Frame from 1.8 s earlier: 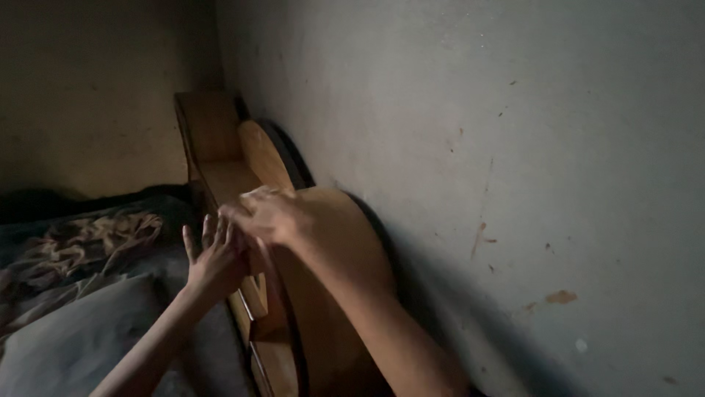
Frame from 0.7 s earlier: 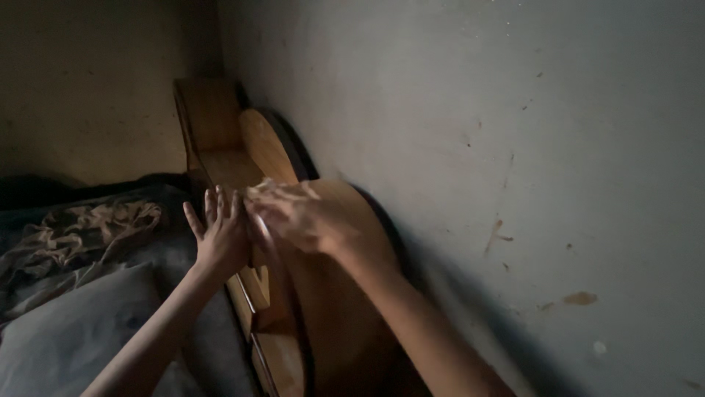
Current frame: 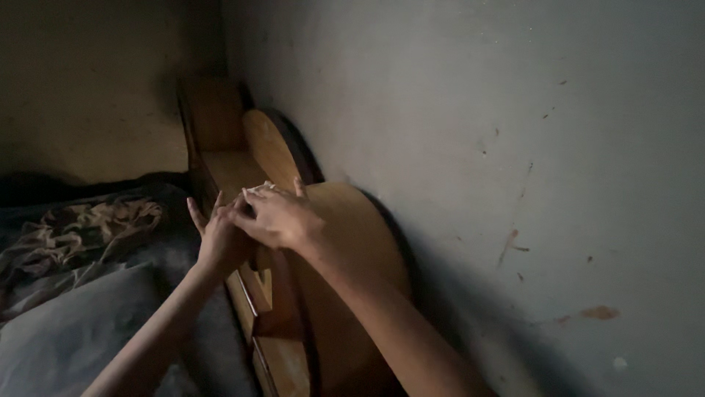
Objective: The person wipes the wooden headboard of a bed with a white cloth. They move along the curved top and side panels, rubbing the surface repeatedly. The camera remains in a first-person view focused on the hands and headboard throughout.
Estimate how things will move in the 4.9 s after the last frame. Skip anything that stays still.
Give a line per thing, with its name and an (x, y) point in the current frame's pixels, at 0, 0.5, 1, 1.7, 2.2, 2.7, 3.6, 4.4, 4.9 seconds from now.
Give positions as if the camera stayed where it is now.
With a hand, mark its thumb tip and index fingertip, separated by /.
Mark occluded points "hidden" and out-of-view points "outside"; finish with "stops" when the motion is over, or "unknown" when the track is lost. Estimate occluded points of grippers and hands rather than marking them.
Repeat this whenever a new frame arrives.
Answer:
small white cloth: (260, 189) (333, 173) hidden hidden hidden hidden (316, 183) (295, 191) (292, 200)
left hand: (270, 234)/(260, 191) (279, 192)/(276, 191) (258, 179)/(243, 174) (243, 178)/(220, 187) (238, 182)/(223, 195) (266, 185)/(232, 187) (265, 177)/(232, 184) (259, 179)/(233, 185) (258, 183)/(234, 189)
right hand: (226, 213)/(248, 187) (305, 173)/(327, 172) (281, 193)/(277, 183) (258, 196)/(251, 199) (238, 182)/(245, 184) (283, 183)/(304, 188) (311, 185)/(310, 182) (284, 228)/(295, 192) (319, 191)/(335, 181)

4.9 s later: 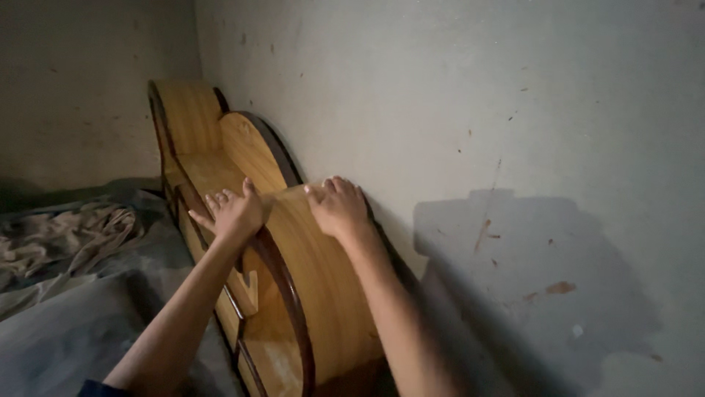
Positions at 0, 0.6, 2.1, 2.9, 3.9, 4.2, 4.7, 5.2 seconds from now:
small white cloth: (283, 196) (280, 206) (346, 218) (332, 210) (369, 219) (329, 240) (318, 226) (350, 216)
left hand: (247, 182)/(222, 189) (249, 184)/(228, 191) (274, 195)/(235, 185) (263, 203)/(239, 199) stops
right hand: (307, 188)/(321, 178) (270, 244)/(275, 210) (341, 260)/(337, 224) (316, 253)/(327, 216) (366, 244)/(365, 231) (334, 232)/(334, 227) (322, 234)/(317, 220) (343, 261)/(346, 218)

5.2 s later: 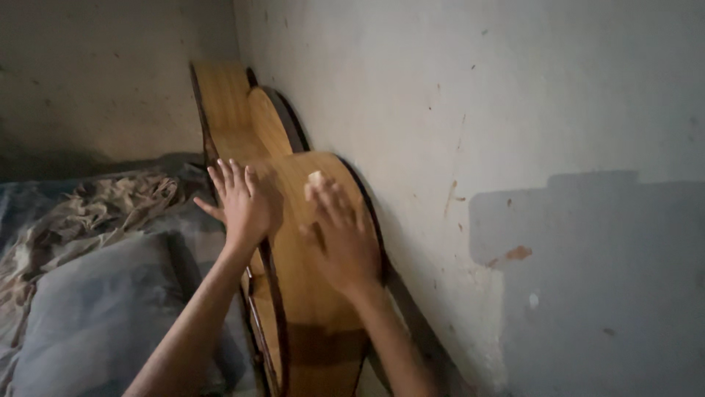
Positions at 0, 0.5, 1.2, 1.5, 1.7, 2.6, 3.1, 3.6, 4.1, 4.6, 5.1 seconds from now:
small white cloth: (315, 182) (316, 196) (332, 198) (343, 213) (287, 229) (367, 239) (277, 279) (375, 252) (294, 259) (322, 251) (315, 255)
left hand: (248, 175)/(230, 163) (251, 175)/(231, 161) (249, 175)/(235, 162) (247, 174)/(234, 163) (248, 175)/(235, 164) (252, 178)/(237, 167) (254, 179)/(240, 167) (268, 209)/(240, 202) (262, 227)/(238, 204) (259, 240)/(277, 251) (257, 265)/(275, 272)
right hand: (303, 225)/(313, 184) (294, 238)/(315, 199) (316, 239)/(327, 202) (310, 253)/(332, 218) (264, 284)/(287, 239) (338, 269)/(362, 241) (256, 347)/(278, 291) (346, 288)/(370, 258) (259, 330)/(291, 273) (290, 302)/(316, 257) (279, 306)/(308, 262)

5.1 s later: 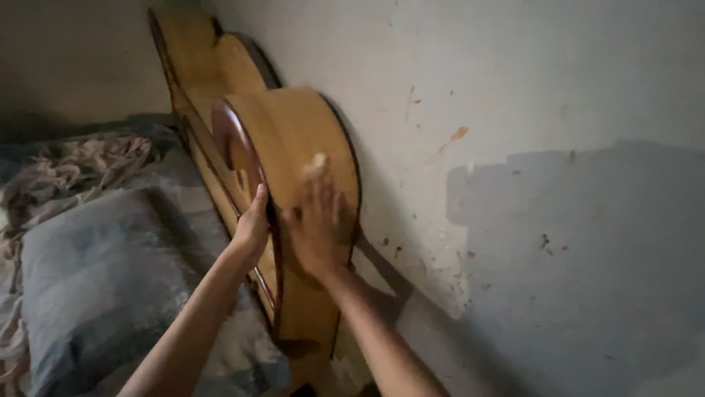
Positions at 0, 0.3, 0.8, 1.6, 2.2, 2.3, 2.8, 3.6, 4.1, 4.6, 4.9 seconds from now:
small white cloth: (316, 167) (283, 188) (350, 183) (279, 217) (348, 202) (347, 208) (271, 244) (347, 213) (314, 216) (320, 222) (326, 222)
left hand: (262, 188)/(277, 200) (263, 189)/(287, 199) (261, 198)/(272, 213) (257, 190)/(270, 195) (248, 189)/(258, 195) (247, 191)/(255, 191) (246, 177)/(264, 177) (246, 183)/(255, 179) (250, 228)/(272, 236) (253, 238)/(269, 248) (246, 237)/(268, 249)
right hand: (289, 211)/(311, 172) (273, 243)/(282, 199) (319, 219)/(344, 188) (266, 273)/(275, 227) (315, 239)/(341, 210) (307, 247)/(336, 215) (266, 287)/(273, 247) (311, 242)/(340, 219) (275, 255)/(305, 225) (282, 250)/(311, 228) (293, 243)/(326, 226)

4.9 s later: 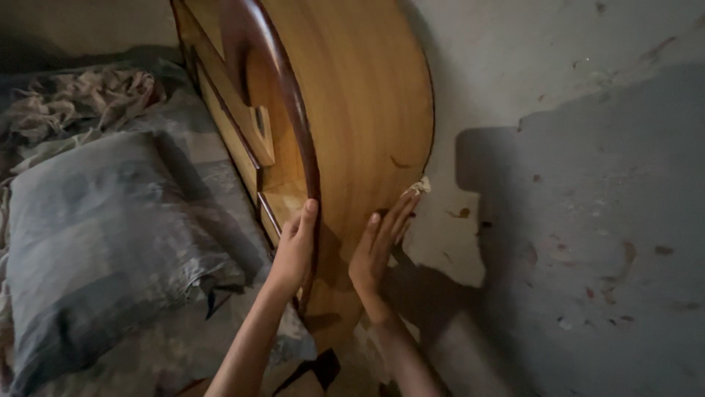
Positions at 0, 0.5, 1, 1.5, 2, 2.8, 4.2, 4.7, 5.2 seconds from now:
small white cloth: (418, 187) (352, 207) (399, 189) (410, 196) (333, 224) (353, 220) (379, 241) (365, 251) (390, 243)
left hand: (309, 203)/(331, 217) (307, 210)/(330, 217) (308, 204)/(332, 211) (308, 207)/(331, 217) (312, 206)/(331, 225) (324, 209)/(335, 229) (320, 244)/(338, 246) (322, 238)/(332, 257) (324, 252)/(345, 251)
right hand: (375, 214)/(412, 191) (312, 258)/(336, 217) (347, 231)/(387, 195) (355, 231)/(400, 202) (312, 274)/(327, 235) (322, 267)/(344, 228) (348, 277)/(367, 247) (336, 293)/(358, 259) (358, 279)/(379, 251)

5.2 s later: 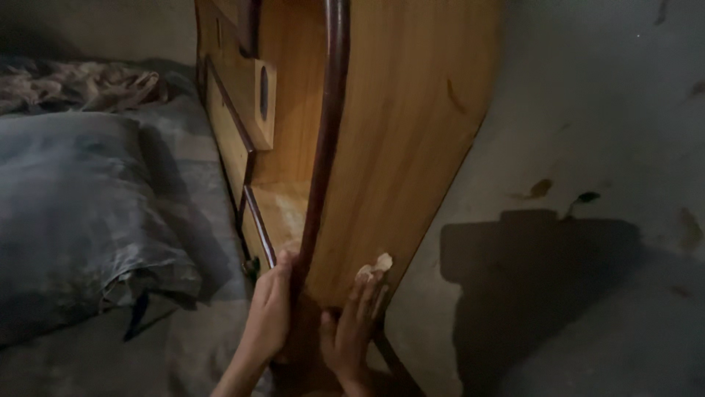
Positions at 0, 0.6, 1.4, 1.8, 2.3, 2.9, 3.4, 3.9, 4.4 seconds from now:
small white cloth: (376, 268) (357, 253) (402, 256) (349, 249) (418, 248) (400, 254) (362, 263) (422, 266) (367, 268)
left hand: (280, 257)/(312, 265) (299, 276)/(304, 263) (300, 257)/(319, 246) (308, 257)/(335, 236) (301, 254)/(331, 226) (314, 257)/(350, 204) (297, 237)/(329, 186) (296, 230)/(332, 179) (300, 230)/(332, 184)
right hand: (326, 313)/(360, 279) (313, 304)/(341, 266) (362, 298)/(388, 262) (329, 306)/(342, 265) (373, 284)/(403, 247) (358, 303)/(383, 253) (331, 327)/(353, 270) (378, 299)/(411, 261) (320, 325)/(354, 272)

